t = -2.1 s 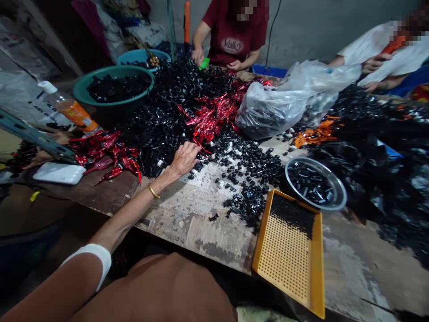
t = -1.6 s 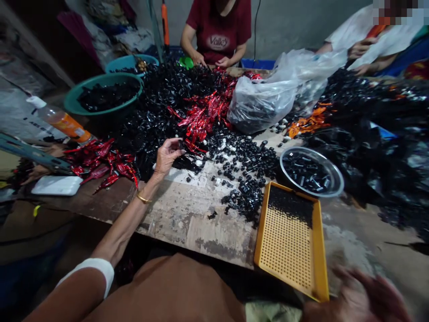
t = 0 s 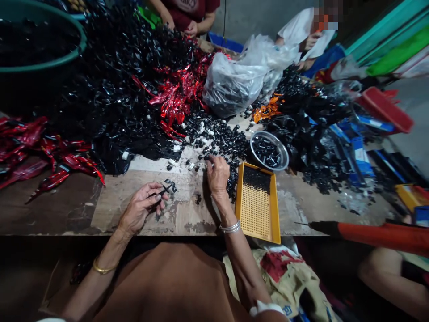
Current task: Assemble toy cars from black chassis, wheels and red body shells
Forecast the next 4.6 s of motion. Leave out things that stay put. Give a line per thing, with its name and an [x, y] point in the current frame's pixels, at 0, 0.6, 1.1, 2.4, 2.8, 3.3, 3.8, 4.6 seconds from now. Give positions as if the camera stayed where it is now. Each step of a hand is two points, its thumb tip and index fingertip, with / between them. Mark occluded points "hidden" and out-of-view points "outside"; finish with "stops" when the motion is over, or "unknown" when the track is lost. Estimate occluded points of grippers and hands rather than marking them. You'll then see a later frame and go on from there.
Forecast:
black toy car chassis: [164, 190] [160, 189] [178, 202] [179, 197] [158, 194] [161, 194] [170, 203] [174, 199]
small black wheel axle: hidden hidden hidden hidden [191, 197] [185, 195] [173, 200] [177, 197]
left hand: [164, 196]/[161, 188] [160, 195]/[158, 188] [173, 203]/[171, 199] [172, 200]/[169, 196] [155, 198]/[151, 194] [156, 199]/[152, 194] [168, 204]/[166, 198] [170, 202]/[171, 193]
right hand: [207, 162]/[205, 158] [209, 161]/[209, 159] [187, 207]/[185, 202] [192, 196]/[190, 196] [194, 198]/[190, 194] [184, 202]/[182, 192] [175, 207]/[171, 195] [177, 205]/[174, 193]

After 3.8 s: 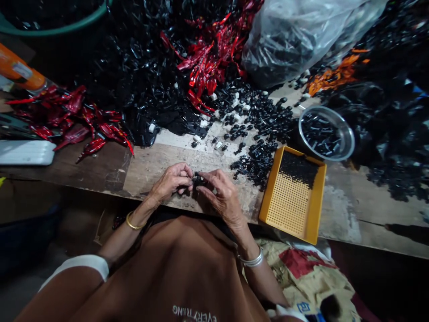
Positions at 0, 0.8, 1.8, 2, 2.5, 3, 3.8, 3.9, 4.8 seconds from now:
black toy car chassis: [194, 181] [199, 178] [201, 188] [202, 189] [201, 187] [201, 189] [204, 189] [209, 194] [203, 189]
small black wheel axle: [198, 179] [202, 176] [204, 184] [204, 186] [204, 185] [203, 186] [205, 185] [210, 193] hidden
left hand: [192, 182]/[191, 175] [195, 180]/[196, 171] [200, 188]/[198, 179] [198, 188]/[199, 180] [196, 189]/[197, 180] [196, 190]/[198, 182] [201, 196]/[198, 193] [202, 205]/[202, 203] [198, 205]/[194, 202]
right hand: [200, 186]/[197, 173] [201, 184]/[199, 172] [208, 183]/[203, 180] [208, 182]/[202, 182] [209, 181]/[204, 181] [206, 182]/[202, 183] [224, 181]/[216, 185] [221, 182]/[209, 193] [195, 194]/[199, 194]

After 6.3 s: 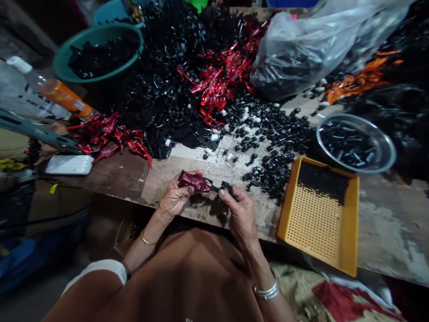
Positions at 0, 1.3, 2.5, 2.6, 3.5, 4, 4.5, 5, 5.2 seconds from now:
black toy car chassis: [220, 190] [219, 191] [220, 190] [221, 189] [205, 196] [167, 189] [168, 193] [162, 199] [165, 197]
red toy car body shell: [194, 182] [200, 185] [201, 189] [201, 189] [188, 189] [152, 179] [156, 181] [148, 186] [150, 185]
wheel axle with white gearbox: [168, 142] [168, 142] [168, 142] [168, 142] [168, 142] [168, 142] [175, 149] [183, 170] [186, 170]
left hand: [197, 187]/[197, 174] [211, 193]/[200, 179] [213, 189]/[200, 186] [213, 191]/[200, 188] [193, 196]/[193, 183] [148, 183]/[156, 173] [151, 184]/[164, 175] [143, 190]/[153, 180] [147, 189]/[156, 179]
right hand: [219, 190]/[222, 193] [218, 188]/[222, 198] [221, 189]/[222, 196] [222, 188]/[224, 192] [203, 194]/[204, 198] [175, 147]/[173, 142] [179, 151]/[176, 146] [185, 167]/[186, 158] [184, 173]/[191, 164]

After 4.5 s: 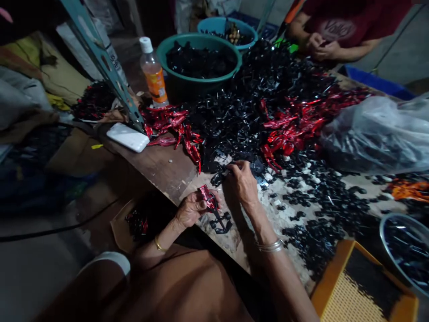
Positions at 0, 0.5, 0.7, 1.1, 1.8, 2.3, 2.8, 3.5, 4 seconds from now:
black toy car chassis: [218, 217] [208, 219] [211, 219] [213, 217] [235, 214] [247, 219] [248, 222] [243, 222] [260, 218]
red toy car body shell: [208, 198] [198, 199] [201, 198] [201, 200] [230, 210] [243, 215] [246, 219] [241, 218] [257, 217]
wheel axle with white gearbox: [225, 170] [228, 195] [228, 195] [222, 202] [244, 212] [257, 218] [253, 219] [248, 220] hidden
left hand: [208, 202]/[214, 194] [197, 203]/[201, 193] [201, 204]/[204, 193] [206, 205]/[206, 193] [240, 227]/[237, 212] [251, 231]/[248, 217] [248, 227]/[252, 220] [246, 230]/[250, 218] [271, 225]/[269, 215]
right hand: [229, 173]/[226, 167] [233, 194]/[235, 184] [226, 198]/[234, 191] [223, 210]/[217, 200] [243, 228]/[245, 213] [255, 233]/[262, 218] [253, 237]/[264, 224] [244, 234]/[252, 221] [262, 235]/[269, 224]

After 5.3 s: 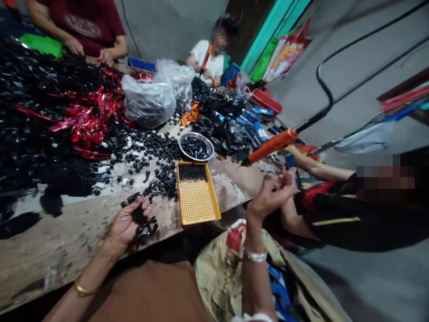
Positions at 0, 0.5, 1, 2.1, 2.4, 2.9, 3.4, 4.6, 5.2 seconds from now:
black toy car chassis: [139, 217] [151, 219] [152, 217] [156, 214] [157, 213] [155, 212] [155, 213] [149, 211] [150, 210]
orange electric screwdriver: [271, 147] [240, 154] [229, 174] [226, 174] [218, 185] [201, 193] [199, 197] [224, 179] [228, 182]
left hand: [144, 195]/[138, 202] [157, 203]/[154, 208] [158, 202]/[155, 207] [160, 198]/[158, 202] [159, 197]/[159, 199] [159, 196]/[159, 200] [160, 195]/[160, 201] [154, 195]/[151, 200] [154, 192]/[151, 198]
right hand: [266, 171]/[284, 167] [226, 159]/[232, 150] [208, 172]/[214, 170] [208, 173]/[213, 171] [204, 183]/[203, 194] [180, 196]/[180, 207] [169, 202]/[172, 211] [205, 175]/[209, 175] [208, 179]/[208, 187]

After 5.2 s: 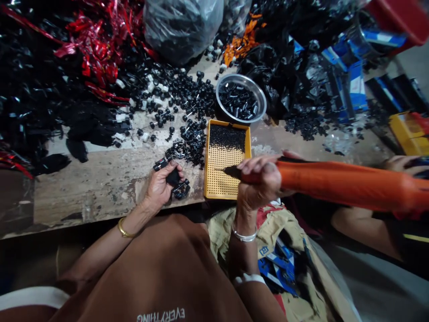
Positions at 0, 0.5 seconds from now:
orange electric screwdriver: [328, 182] [274, 202]
right hand: [266, 159]/[259, 171] [221, 185]/[216, 196]

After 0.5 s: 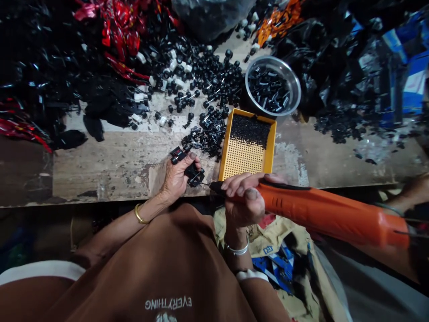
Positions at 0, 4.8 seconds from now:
left hand: [197, 152]/[193, 156] [94, 111]/[92, 99]

